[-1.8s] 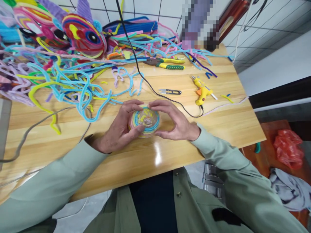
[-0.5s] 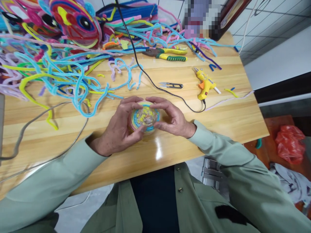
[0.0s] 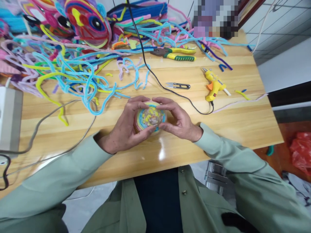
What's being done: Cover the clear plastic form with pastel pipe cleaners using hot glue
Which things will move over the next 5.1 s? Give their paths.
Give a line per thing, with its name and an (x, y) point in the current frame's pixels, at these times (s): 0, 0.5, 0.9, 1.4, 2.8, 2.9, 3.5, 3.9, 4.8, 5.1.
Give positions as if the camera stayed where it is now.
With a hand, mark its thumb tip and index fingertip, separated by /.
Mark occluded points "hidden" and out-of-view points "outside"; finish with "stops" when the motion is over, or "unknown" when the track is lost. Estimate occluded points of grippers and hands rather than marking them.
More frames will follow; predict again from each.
left hand: (156, 129)/(150, 108) (143, 124)/(149, 108) (155, 133)/(148, 106) (156, 131)/(152, 106) (159, 129)/(154, 108) (159, 128)/(154, 108) (158, 127)/(155, 108) (160, 129)/(153, 106) (149, 136)/(151, 108) (150, 138)/(151, 107)
right hand: (158, 130)/(156, 109) (157, 129)/(154, 109) (156, 128)/(154, 108) (156, 130)/(155, 111) (160, 128)/(149, 105) (160, 127)/(150, 103) (151, 149)/(155, 102) (148, 137)/(153, 103) (148, 141)/(152, 101) (151, 144)/(151, 101)

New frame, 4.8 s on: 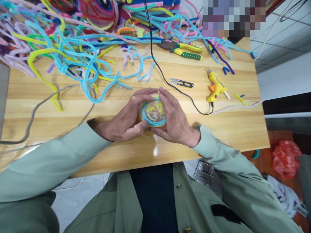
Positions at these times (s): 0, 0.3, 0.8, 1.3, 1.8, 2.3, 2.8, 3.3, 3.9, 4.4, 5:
clear plastic form wrapped in pastel pipe cleaners: (154, 111) (154, 111) (154, 111) (155, 111) (157, 108) (159, 109) (160, 109) (161, 109) (163, 112) (165, 115) (164, 115)
yellow hot glue gun: (216, 85) (216, 85) (216, 85) (216, 85) (216, 85) (216, 85) (216, 85) (216, 85) (216, 85) (216, 85) (262, 68)
left hand: (151, 129)/(156, 101) (152, 131)/(155, 100) (154, 128)/(157, 101) (157, 127)/(158, 99) (156, 123)/(151, 90) (152, 116)/(152, 101) (152, 117)/(152, 97) (154, 119)/(157, 94) (156, 121)/(164, 105) (158, 124)/(165, 104) (159, 124)/(169, 108)
right hand: (147, 135)/(157, 93) (151, 137)/(155, 94) (163, 123)/(157, 93) (165, 122)/(155, 92) (166, 119)/(166, 97) (159, 122)/(173, 106) (159, 120)/(171, 103) (156, 120)/(173, 102) (181, 105)/(186, 94) (213, 86)/(216, 97) (239, 82)/(240, 84)

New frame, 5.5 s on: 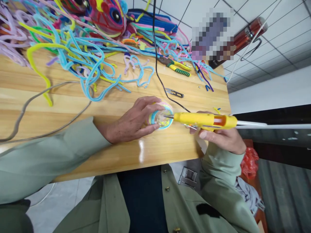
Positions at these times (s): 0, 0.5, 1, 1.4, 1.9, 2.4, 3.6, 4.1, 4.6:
yellow hot glue gun: (207, 121) (205, 107) (192, 109) (189, 111) (190, 111) hidden (187, 146) (178, 145) (183, 147)
right hand: (195, 135)/(192, 132) (194, 124)/(185, 116) (168, 119)/(174, 108) stops

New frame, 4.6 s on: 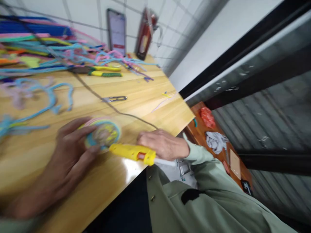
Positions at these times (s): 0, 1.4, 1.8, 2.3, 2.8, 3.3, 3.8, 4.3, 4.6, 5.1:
yellow hot glue gun: (133, 153) (143, 147) (143, 147) (145, 146) (143, 147) (144, 145) stops
left hand: (98, 144)/(98, 123) (99, 145)/(102, 126) stops
right hand: (140, 160)/(141, 152) (140, 153)/(140, 150) stops

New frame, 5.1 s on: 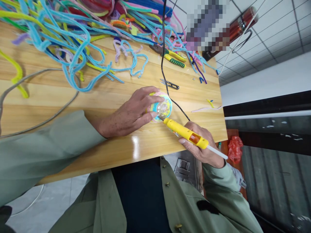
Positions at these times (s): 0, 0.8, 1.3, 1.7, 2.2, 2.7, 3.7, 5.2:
yellow hot glue gun: (187, 133) (189, 134) (188, 133) (191, 134) (202, 131) (199, 124) (200, 89) (199, 91)
right hand: (178, 138)/(184, 139) (179, 138)/(184, 138) (178, 139)/(183, 138) (180, 139)/(184, 139) (186, 138)/(189, 136) (185, 132)/(187, 132) (202, 85)/(197, 93) (166, 113)/(162, 106)

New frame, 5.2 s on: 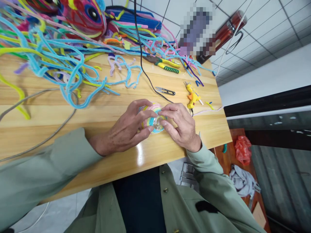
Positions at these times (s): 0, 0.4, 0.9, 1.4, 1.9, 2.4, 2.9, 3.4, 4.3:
clear plastic form wrapped in pastel pipe cleaners: (153, 119) (154, 119) (153, 119) (153, 120) (154, 119) (154, 119) (153, 118) (144, 107) (148, 108)
left hand: (150, 126)/(159, 117) (149, 125)/(158, 116) (149, 124)/(157, 114) (149, 122)/(156, 115) (149, 122)/(156, 114) (152, 129)/(155, 113) (151, 128)/(154, 112) (146, 119)/(144, 99) (143, 119)/(147, 101)
right hand: (161, 122)/(156, 116) (160, 123)/(156, 116) (159, 126)/(154, 114) (159, 128)/(154, 114) (160, 127)/(154, 112) (158, 132)/(155, 112) (156, 130)/(153, 111) (149, 119)/(144, 100) (152, 119)/(148, 101)

